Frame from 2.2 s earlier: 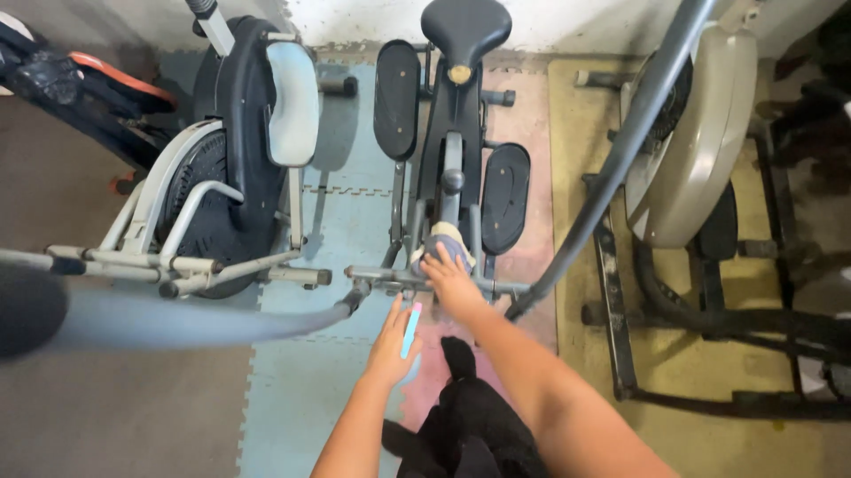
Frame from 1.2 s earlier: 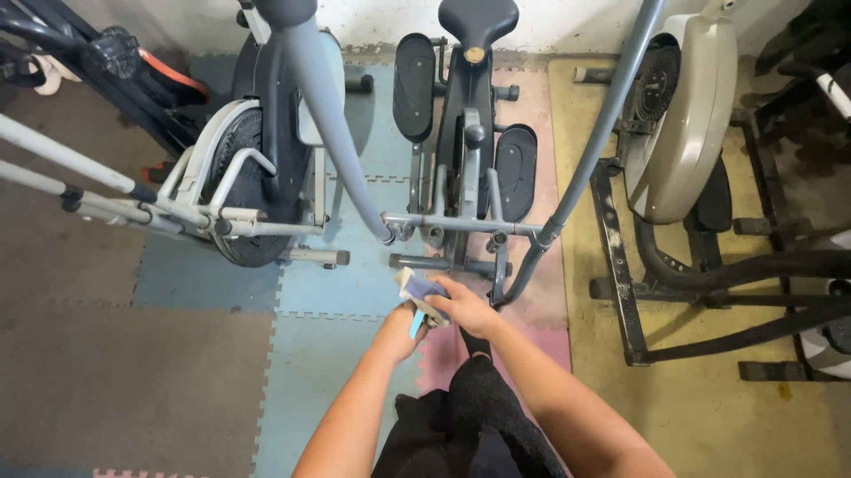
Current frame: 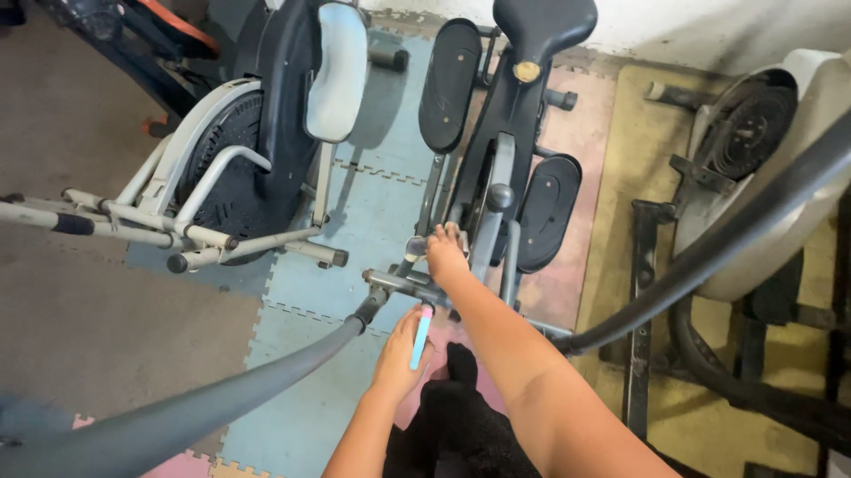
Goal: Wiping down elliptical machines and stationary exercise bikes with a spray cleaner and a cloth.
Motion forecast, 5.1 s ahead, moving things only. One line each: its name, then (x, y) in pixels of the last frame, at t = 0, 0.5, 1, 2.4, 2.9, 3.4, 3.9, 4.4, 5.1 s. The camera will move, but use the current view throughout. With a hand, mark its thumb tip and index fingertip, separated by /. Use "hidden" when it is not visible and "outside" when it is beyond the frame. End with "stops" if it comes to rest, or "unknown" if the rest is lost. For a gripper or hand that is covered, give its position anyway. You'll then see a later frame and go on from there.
white spray bottle with blue and pink trigger: (419, 345) (410, 347) (393, 377) (303, 365) (234, 365) (274, 359) (292, 368) (290, 380) (330, 376)
purple and cream cleaning cloth: (436, 243) (431, 252) (396, 262) (373, 255) (88, 76) (245, 61) (360, 275) (380, 279) (420, 194)
left hand: (426, 342)/(421, 311) (418, 341)/(415, 314) (404, 371)/(402, 344) (310, 338)/(297, 296) (234, 308)/(206, 266) (283, 320)/(270, 293) (302, 347)/(294, 316) (303, 365)/(302, 333) (363, 344)/(365, 307)
right hand: (432, 255)/(431, 241) (420, 263)/(428, 252) (407, 291)/(378, 266) (395, 264)/(367, 228) (54, 124)/outside (186, 112)/(306, 2) (332, 285)/(374, 245) (356, 276)/(369, 270) (425, 232)/(402, 197)

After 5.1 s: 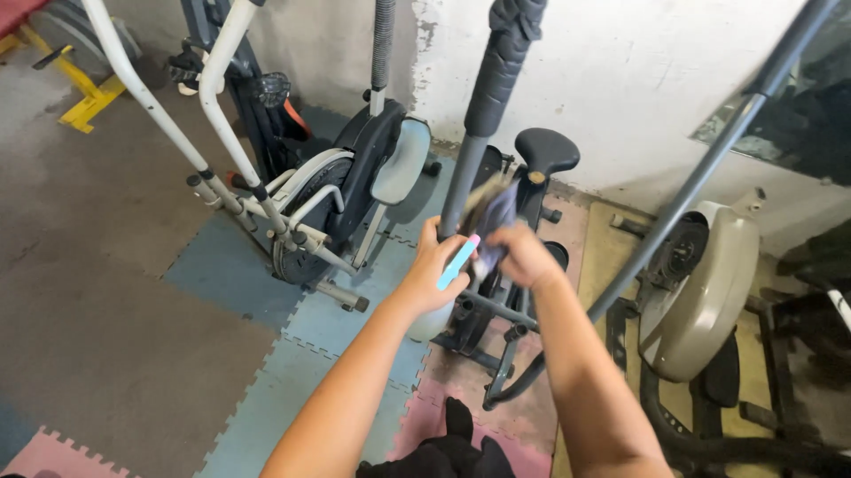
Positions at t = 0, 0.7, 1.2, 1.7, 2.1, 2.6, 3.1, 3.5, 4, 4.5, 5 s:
white spray bottle with blue and pink trigger: (441, 291) (454, 286) (454, 297) (449, 301) (444, 279) (441, 286) (447, 278) (462, 251) (464, 251) (451, 259) (462, 255)
purple and cream cleaning cloth: (489, 219) (475, 161) (458, 200) (466, 197) (537, 103) (516, 27) (510, 80) (506, 79) outside outside outside
left hand: (462, 276)/(470, 251) (475, 274)/(480, 243) (472, 284)/(472, 245) (477, 275)/(470, 226) (466, 264)/(469, 235) (464, 273)/(471, 249) (478, 260)/(486, 240) (500, 214)/(502, 185) (493, 220)/(498, 196) (474, 226)/(482, 209) (482, 225)/(490, 212)
right hand: (490, 238)/(477, 222) (471, 158)/(463, 148) (463, 204)/(442, 186) (441, 200)/(461, 185) (492, 79)/(598, 72) (471, 22)/(497, 18) (486, 86)/(487, 65) (463, 97)/(509, 78) outside outside outside

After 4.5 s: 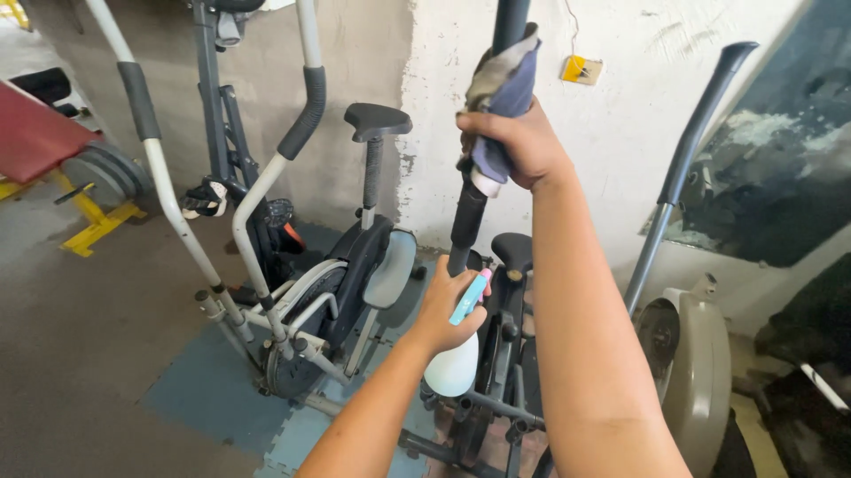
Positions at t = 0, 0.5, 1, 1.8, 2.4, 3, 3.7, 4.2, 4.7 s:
white spray bottle with blue and pink trigger: (456, 341) (466, 337) (469, 334) (471, 350) (481, 357) (471, 345) (450, 357) (408, 415) (397, 445)
purple and cream cleaning cloth: (501, 104) (506, 116) (517, 105) (538, 57) (544, 87) (508, 160) (505, 182) (471, 304) (441, 374)
left hand: (474, 309)/(480, 293) (482, 308)/(488, 296) (490, 303)/(493, 288) (489, 320)/(495, 305) (497, 327)/(502, 311) (488, 318)/(494, 302) (477, 338)/(482, 317) (427, 402)/(436, 378) (409, 436)/(416, 409)
right hand: (465, 122)/(473, 107) (495, 137)/(483, 116) (488, 132)/(552, 104) (511, 34)/(513, 38) (587, 61)/(509, 73) (495, 171)/(477, 148) (467, 200)/(503, 192) (448, 303)/(458, 307) (424, 368)/(431, 364)

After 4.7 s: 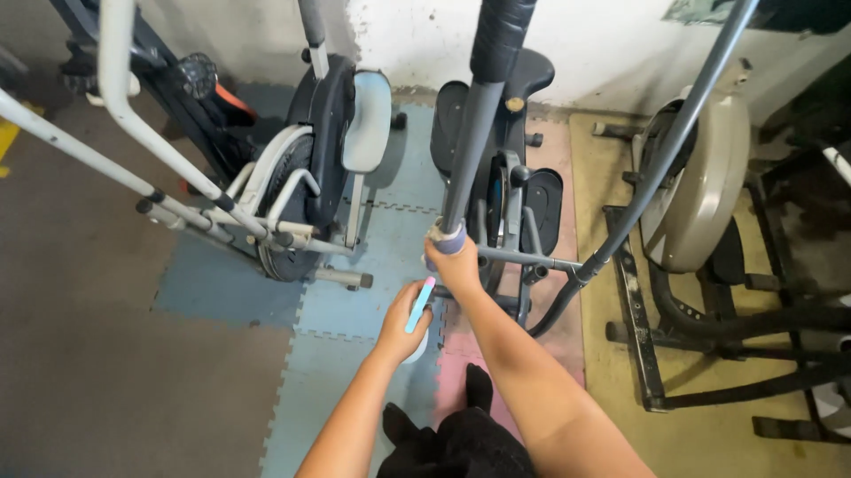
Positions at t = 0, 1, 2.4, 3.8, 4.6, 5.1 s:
white spray bottle with blue and pink trigger: (416, 321) (467, 329) (484, 326) (500, 349) (529, 379) (540, 367)
purple and cream cleaning cloth: (447, 242) (510, 239) (523, 274) (570, 295) (560, 271) (548, 286)
left hand: (427, 311)/(428, 284) (477, 317)/(473, 300) (492, 319)/(488, 301) (509, 342)/(503, 324) (537, 369)/(526, 351) (546, 360)/(532, 344)
right hand: (427, 240)/(434, 233) (509, 258)/(524, 228) (542, 285)/(521, 270) (573, 325)/(571, 314) (550, 300)/(538, 291) (541, 305)/(530, 296)

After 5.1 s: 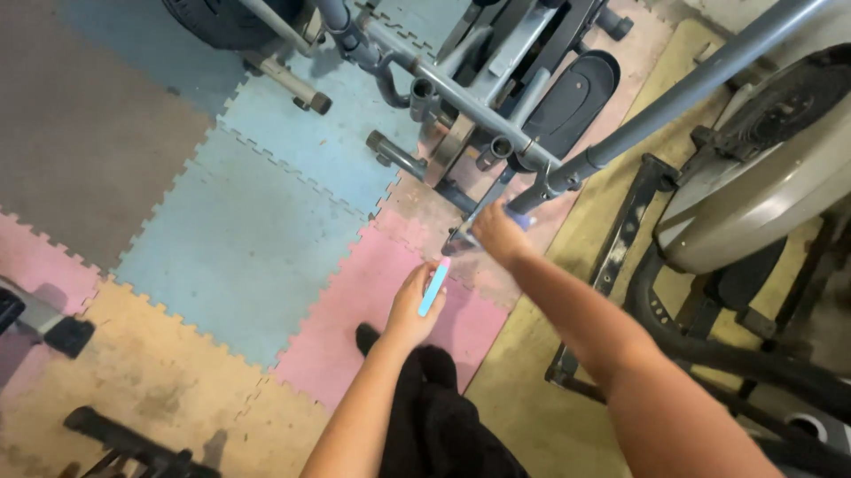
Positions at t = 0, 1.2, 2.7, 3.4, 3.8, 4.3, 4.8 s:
white spray bottle with blue and pink trigger: (431, 295) (435, 279) (444, 272) (451, 268) (417, 276) (376, 256) (310, 321)
purple and cream cleaning cloth: (509, 216) hidden (475, 193) (475, 236) (476, 261) (396, 219) (326, 241)
left hand: (442, 291)/(438, 266) (443, 277)/(445, 257) (463, 271)/(454, 246) (469, 268)/(459, 241) (427, 267)/(431, 242) (387, 254)/(379, 235) (330, 315)/(319, 280)
right hand: (488, 234)/(483, 218) (435, 268)/(428, 254) (482, 200)/(490, 178) (456, 262)/(456, 253) (485, 264)/(479, 253) (397, 238)/(396, 225) (364, 249)/(345, 246)

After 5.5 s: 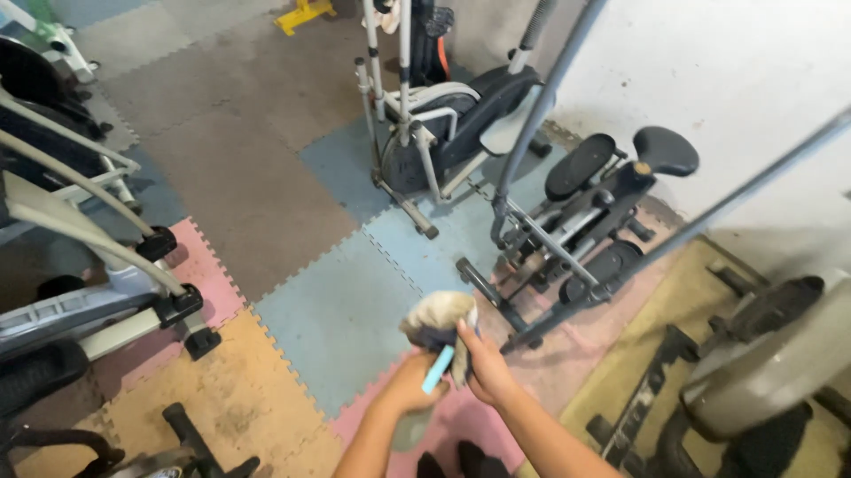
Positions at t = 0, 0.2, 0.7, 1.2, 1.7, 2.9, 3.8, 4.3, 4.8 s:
white spray bottle with blue and pink trigger: (424, 392) (428, 385) (448, 321) (450, 254) (471, 218) (368, 88) outside outside (419, 2)
purple and cream cleaning cloth: (440, 325) (445, 314) (463, 248) (465, 189) (507, 166) (432, 32) outside outside outside
left hand: (447, 383)/(447, 368) (450, 374)/(449, 360) (469, 312)/(463, 293) (468, 239)/(463, 231) (491, 211)/(497, 199) (383, 83)/(390, 72) outside outside outside
right hand: (462, 322)/(446, 316) (472, 313)/(450, 309) (488, 247)/(468, 240) (479, 192)/(467, 193) (513, 180)/(509, 176) (437, 33)/(435, 30) outside outside outside

